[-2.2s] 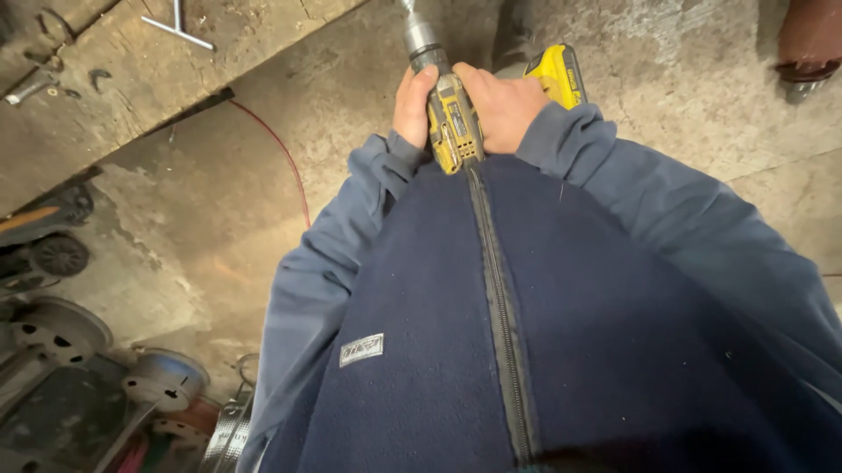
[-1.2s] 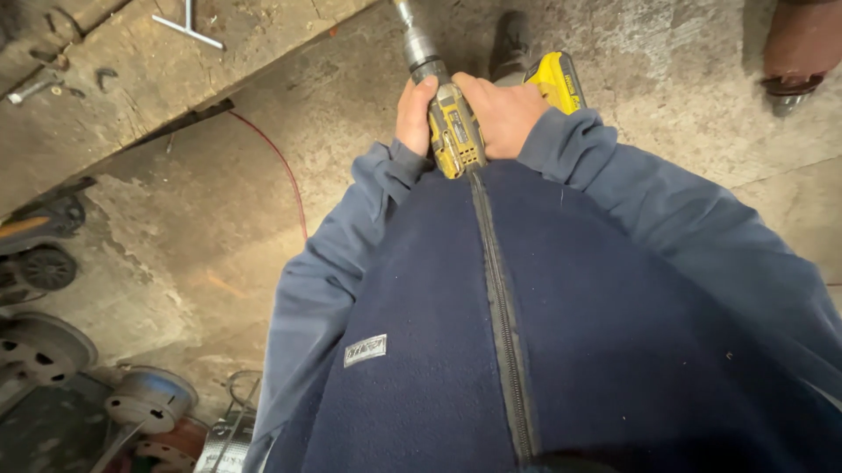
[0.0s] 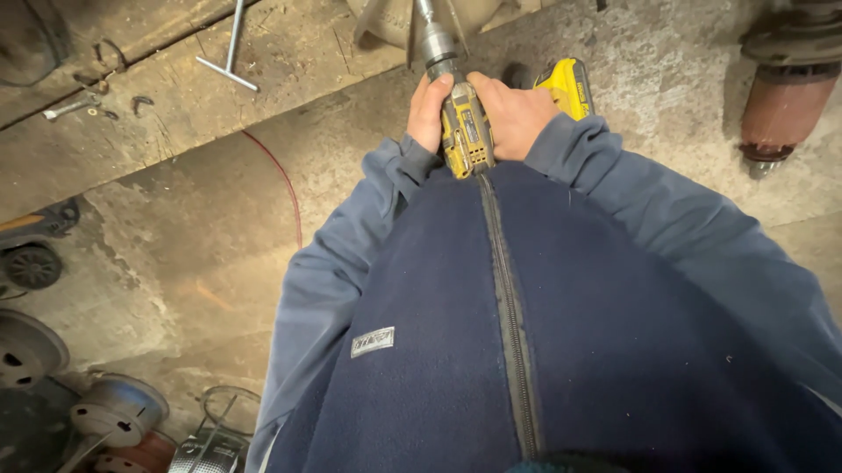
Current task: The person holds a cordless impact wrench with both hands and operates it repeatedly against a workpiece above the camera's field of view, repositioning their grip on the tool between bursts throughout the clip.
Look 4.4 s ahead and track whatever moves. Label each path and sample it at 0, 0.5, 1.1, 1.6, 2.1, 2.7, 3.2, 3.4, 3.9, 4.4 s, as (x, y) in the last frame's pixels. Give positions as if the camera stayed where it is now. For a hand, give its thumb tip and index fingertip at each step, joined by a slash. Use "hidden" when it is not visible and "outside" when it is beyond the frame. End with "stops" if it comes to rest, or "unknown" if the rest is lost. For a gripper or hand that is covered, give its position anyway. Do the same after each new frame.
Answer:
yellow cordless impact wrench: (464, 122) (463, 118) (465, 117) (516, 96) (504, 113) (478, 129) stops
left hand: (442, 82)/(453, 78) (443, 77)/(454, 78) (445, 80)/(457, 69) (368, 30)/outside (423, 23)/(353, 25) (458, 65)/(468, 61) (464, 66)/(475, 59) (463, 76)/(467, 73) stops
right hand: (485, 133)/(474, 74) (484, 129)/(472, 75) (480, 134)/(470, 71) (520, 94)/(523, 64) (502, 103)/(498, 82) (476, 115)/(475, 100) (480, 107)/(480, 98) (472, 120)/(473, 110) (472, 131)/(476, 111) (475, 123)/(474, 110)

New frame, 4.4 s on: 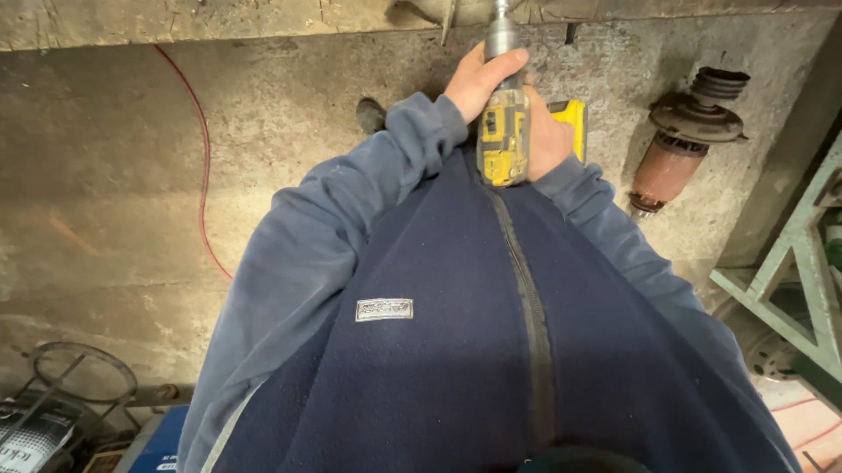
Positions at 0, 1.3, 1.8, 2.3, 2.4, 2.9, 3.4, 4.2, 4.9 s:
right hand: (508, 115)/(506, 101) (514, 97)/(503, 103) (499, 116)/(498, 102) (506, 115)/(504, 101) (508, 113)/(507, 96) (522, 98)/(506, 95) (499, 118)/(503, 102) (505, 120)/(508, 105) (507, 114)/(508, 100)

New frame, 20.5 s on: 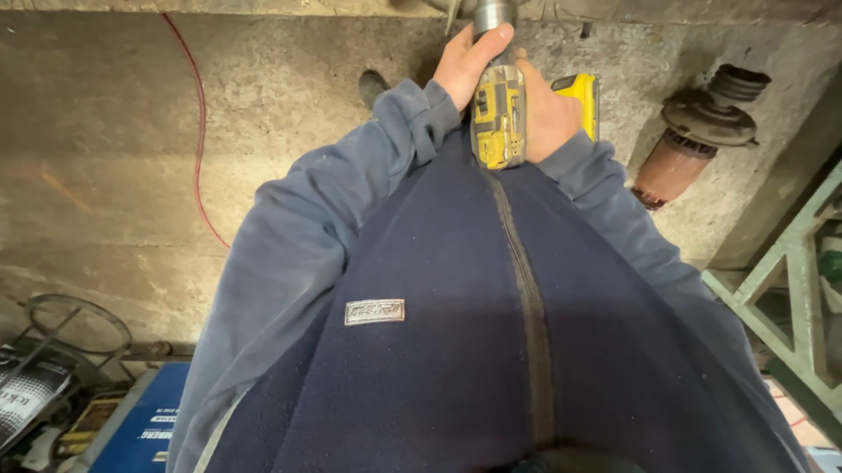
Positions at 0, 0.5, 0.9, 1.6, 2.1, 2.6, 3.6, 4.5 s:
yellow cordless impact wrench: (499, 108) (499, 106) (500, 106) (500, 108) (502, 111) (504, 112) (510, 110) (537, 114)
left hand: (502, 35)/(508, 28) (501, 33)/(508, 31) (502, 34)/(509, 28) (502, 38)/(511, 35) (505, 42)/(512, 43) (507, 42)/(514, 44) (496, 50)/(491, 36) (495, 35)/outside
right hand: (504, 95)/(505, 72) (498, 103)/(507, 77) (502, 99)/(511, 68) (503, 98)/(504, 78) (506, 99)/(508, 83) (506, 102)/(509, 81) (514, 101)/(513, 86) (540, 112)/(542, 80)

